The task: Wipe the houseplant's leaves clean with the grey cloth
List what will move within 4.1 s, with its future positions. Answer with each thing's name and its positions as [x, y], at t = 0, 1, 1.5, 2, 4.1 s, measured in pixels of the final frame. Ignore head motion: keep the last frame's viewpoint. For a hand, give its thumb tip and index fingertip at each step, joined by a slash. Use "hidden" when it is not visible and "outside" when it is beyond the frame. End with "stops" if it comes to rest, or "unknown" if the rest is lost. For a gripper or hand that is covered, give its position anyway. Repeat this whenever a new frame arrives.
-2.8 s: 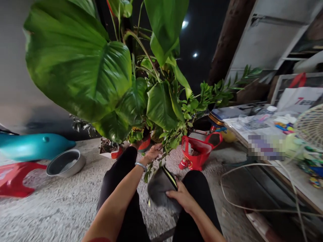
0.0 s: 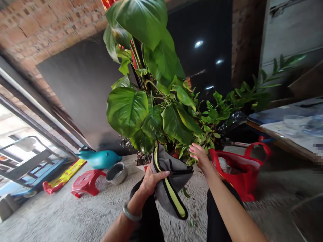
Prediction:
grey cloth with yellow-green underside: [171, 180] [154, 84] [182, 163] [173, 161] [160, 162]
left hand: [170, 173]/[169, 165] [164, 107]/[154, 88] [178, 157]/[176, 146] [166, 153]/[161, 149] [156, 165]/[169, 147]
right hand: [189, 145]/[191, 146] [184, 148]/[184, 148] unknown

